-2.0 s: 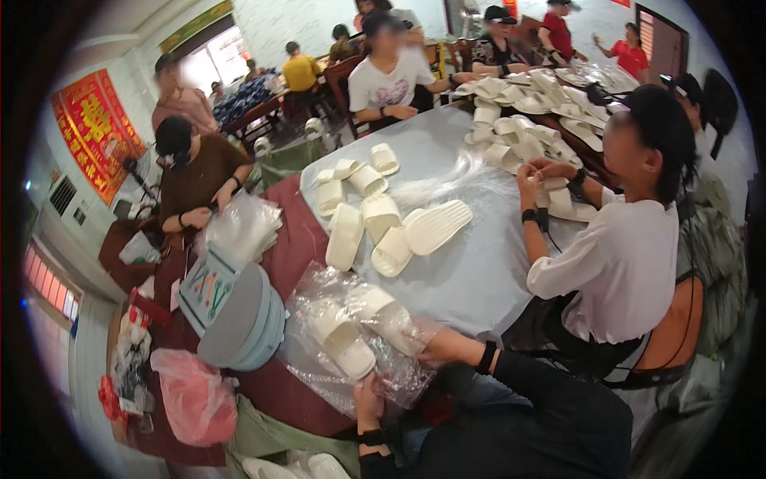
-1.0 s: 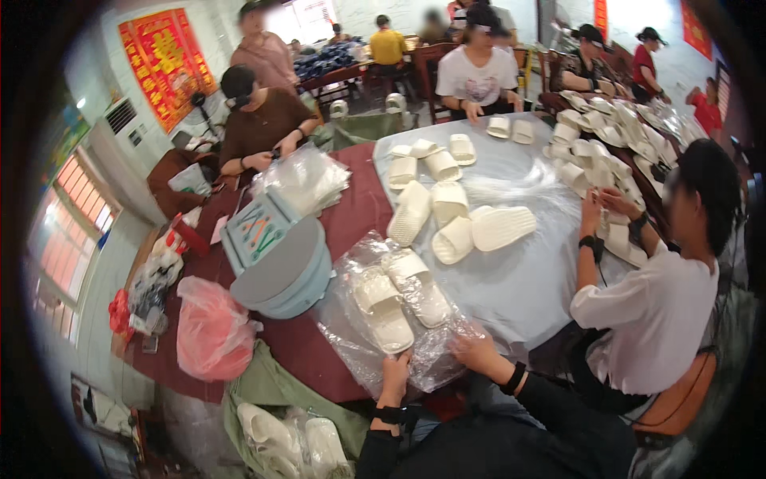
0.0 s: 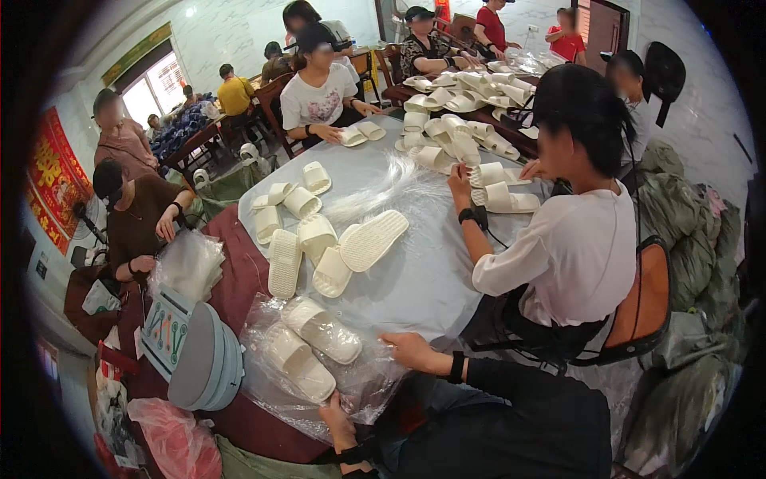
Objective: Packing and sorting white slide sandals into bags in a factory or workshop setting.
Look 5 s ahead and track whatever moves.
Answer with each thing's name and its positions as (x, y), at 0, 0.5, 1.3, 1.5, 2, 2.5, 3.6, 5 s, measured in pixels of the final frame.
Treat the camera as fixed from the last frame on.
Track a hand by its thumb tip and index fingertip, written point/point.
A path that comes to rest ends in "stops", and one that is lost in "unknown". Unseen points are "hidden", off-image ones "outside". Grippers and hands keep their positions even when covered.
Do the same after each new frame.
pair of white sandals in clear bag: (311, 347) (299, 351) (286, 359) (298, 366) (271, 412) outside outside outside
left hand: (336, 392)/(334, 388) (338, 389)/(339, 386) (323, 398)/(336, 390) (331, 402)/(339, 395) (316, 416)/(308, 402) outside outside outside/(314, 477)
right hand: (388, 349)/(377, 335) (359, 356)/(345, 347) (344, 419)/(331, 413) (357, 428)/(344, 418) (352, 371)/(342, 363) (339, 417)/(325, 408) outside (305, 472)/(301, 467)

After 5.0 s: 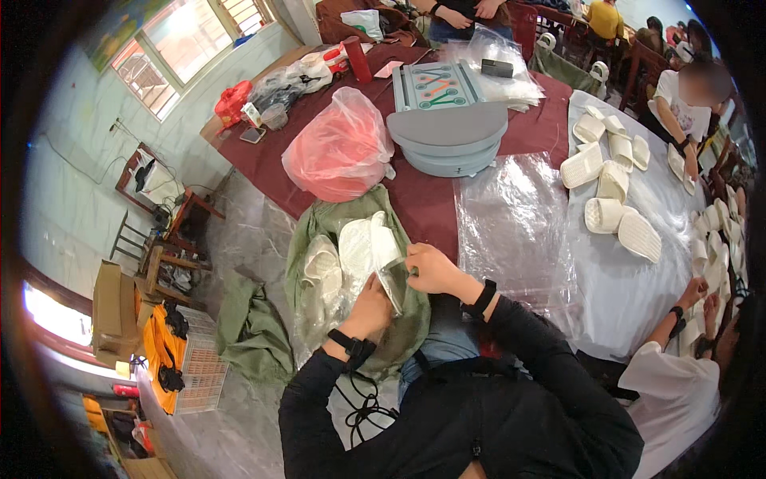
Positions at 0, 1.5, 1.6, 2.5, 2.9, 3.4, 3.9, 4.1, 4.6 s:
pair of white sandals in clear bag: (369, 254) (376, 255) (376, 254) (373, 257) (373, 257) (387, 294) stops
green woven sack: (357, 281) (374, 288) (374, 288) (359, 300) (368, 300) (366, 297) (365, 308) (374, 303) (350, 314)
left hand: (389, 308)/(397, 285) (336, 209)/(323, 200) (334, 211)/(324, 203) (351, 203)/(340, 208) (352, 217)/(351, 217) (309, 254)/(296, 227) (292, 333)/(296, 336) (297, 327)/(301, 334) (253, 328)/(254, 329)
right hand: (411, 277)/(416, 271) (393, 288)/(381, 247) (393, 287)/(381, 247) (396, 287)/(384, 251) (399, 288)/(388, 253) (438, 295)/(435, 260) (450, 283)/(461, 247) (459, 273)/(475, 251) (443, 253)/(452, 270)

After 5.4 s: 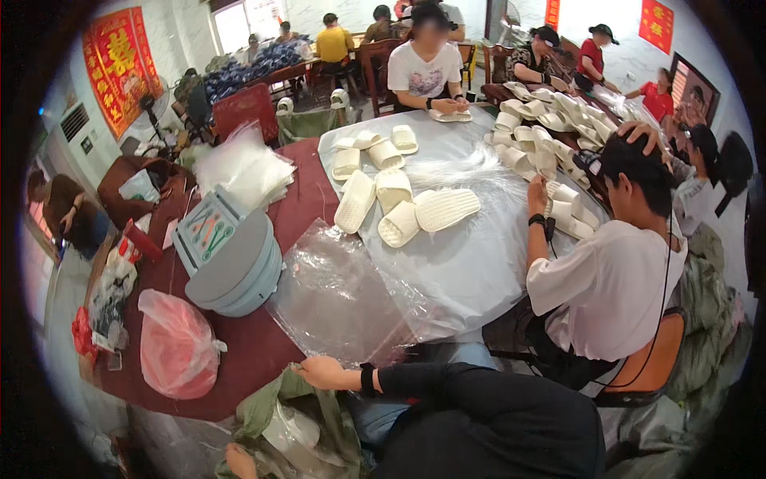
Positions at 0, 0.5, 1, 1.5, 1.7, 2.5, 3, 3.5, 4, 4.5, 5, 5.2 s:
green woven sack: (293, 429) (282, 423) (274, 426) (285, 444) (286, 451) (292, 433) (301, 408) stops
white slide sandal: (446, 210) (446, 210) (446, 210) (446, 210) (446, 210) (446, 210) (446, 210) (446, 210) (443, 211) (440, 212) (392, 274) (389, 293)
left hand: (238, 446)/(229, 443) (285, 448)/(261, 437) (317, 451)/(300, 444) (312, 455)/(302, 441) (314, 457)/(299, 447) (316, 424)/(313, 419) (307, 333)/(311, 324) (338, 335)/(329, 325) (351, 340)/(335, 326) stops
right hand: (291, 370)/(308, 375) (290, 382)/(303, 383) (313, 437)/(291, 415) (360, 468)/(353, 461) (349, 472)/(345, 468) (319, 417)/(316, 411) (342, 431)/(310, 399) (360, 385)/(349, 372) (419, 221)/(416, 224) (427, 226)/(419, 229) (426, 266)/(421, 249) (423, 280)/(422, 272)

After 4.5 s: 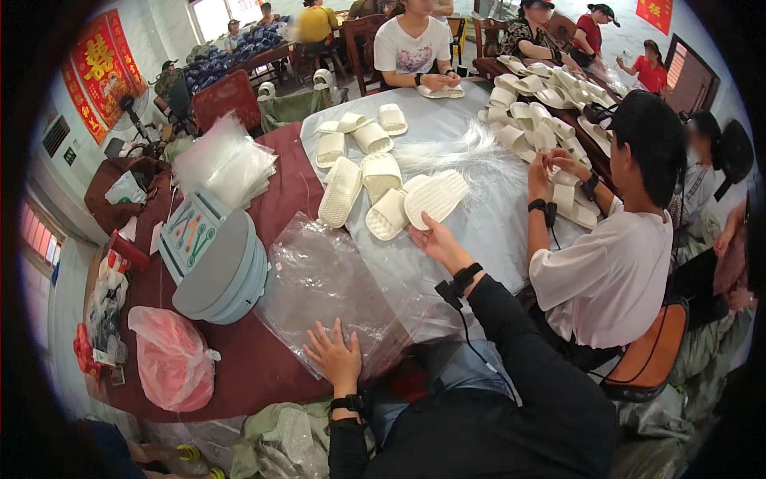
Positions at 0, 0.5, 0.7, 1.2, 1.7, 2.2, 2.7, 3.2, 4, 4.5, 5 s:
white slide sandal: (437, 199) (387, 269) (384, 291) (419, 296) (420, 292) (419, 285) (431, 306) (429, 296) (415, 292) (389, 323) (388, 357)
white slide sandal: (390, 212) (390, 212) (390, 212) (390, 212) (390, 212) (390, 212) (390, 212) (390, 212) (419, 255) (415, 288) (407, 323)
right hand: (424, 213)/(415, 216) (423, 258)/(418, 240) (421, 273)/(419, 265) (453, 258)/(454, 252) (433, 248)/(428, 249) (398, 250)/(398, 251) (438, 299)/(422, 270) (420, 278)/(407, 268) (411, 268)/(406, 259) (380, 297)/(382, 285) (377, 330)/(375, 316)

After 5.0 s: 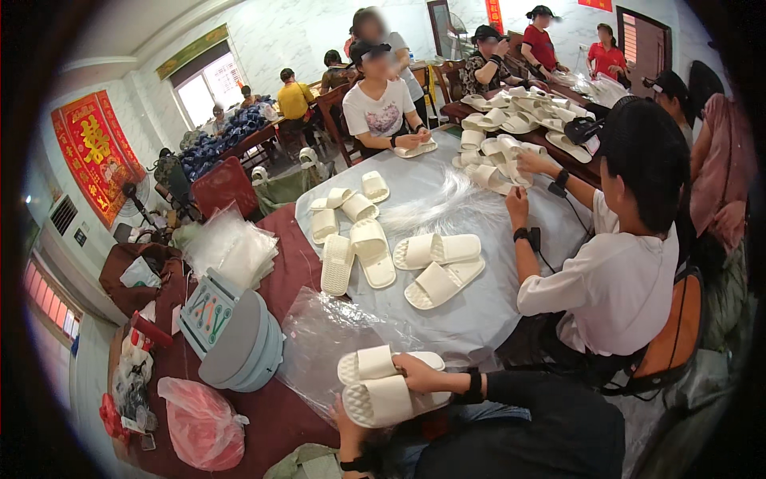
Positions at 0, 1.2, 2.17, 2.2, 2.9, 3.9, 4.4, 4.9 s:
white slide sandal: (393, 400) (421, 426) (418, 385) (418, 385) (385, 357) (366, 359) (357, 365) (390, 359)
white slide sandal: (385, 364) (390, 389) (396, 345) (395, 344) (360, 339) (307, 356) (259, 372) (290, 373)
clear plastic bag: (335, 353) (347, 357) (350, 359) (350, 358) (359, 354) (352, 358) (329, 369) (367, 358)
left hand: (376, 409)/(360, 390) (360, 392)/(356, 387) (398, 394)/(398, 372) (398, 394)/(399, 372) (421, 396)/(432, 377) (416, 404)/(430, 381) (381, 395)/(403, 371) (329, 367)/(303, 355)
right hand: (388, 380)/(385, 368) (415, 409)/(404, 398) (418, 371)/(414, 366) (417, 370)/(414, 365) (406, 356)/(409, 349) (390, 367)/(380, 344) (435, 417)/(433, 374) (436, 338)/(420, 326)

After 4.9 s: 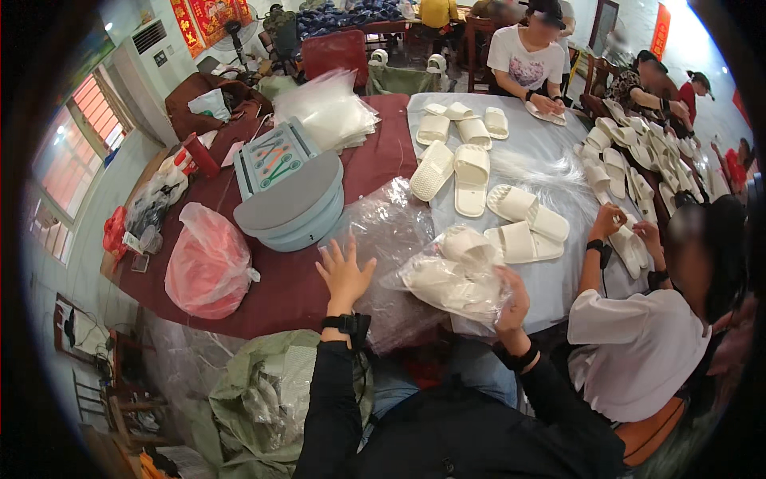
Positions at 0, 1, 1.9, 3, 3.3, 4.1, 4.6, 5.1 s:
green woven sack: (275, 401) (275, 401) (275, 401) (299, 398) (290, 394) (311, 374) (303, 352) hidden
white slide sandal: (449, 287) (429, 274) (431, 283) (284, 415) (285, 410) hidden hidden hidden
white slide sandal: (472, 253) (448, 237) (457, 251) (268, 390) (277, 384) hidden hidden hidden
clear plastic bag: (452, 275) (434, 262) (443, 271) (277, 401) (284, 397) (309, 383) hidden hidden
white slide sandal: (527, 244) (527, 244) (527, 244) (527, 244) (527, 244) (527, 244) (515, 251) (507, 266)
left hand: (376, 262)/(356, 238) (352, 253)/(341, 237) (358, 267)/(349, 254) (267, 441)/(262, 442) (251, 443)/(250, 443) (293, 390)/(285, 384) (406, 325)/(399, 300) (412, 314)/(403, 292)
right hand: (501, 293)/(495, 273) (485, 285)/(478, 274) (468, 306)/(473, 281) (304, 378)/(290, 363) (335, 388)/(315, 368) (466, 279)/(469, 264) (506, 234)/(531, 218) (503, 244)/(525, 231)

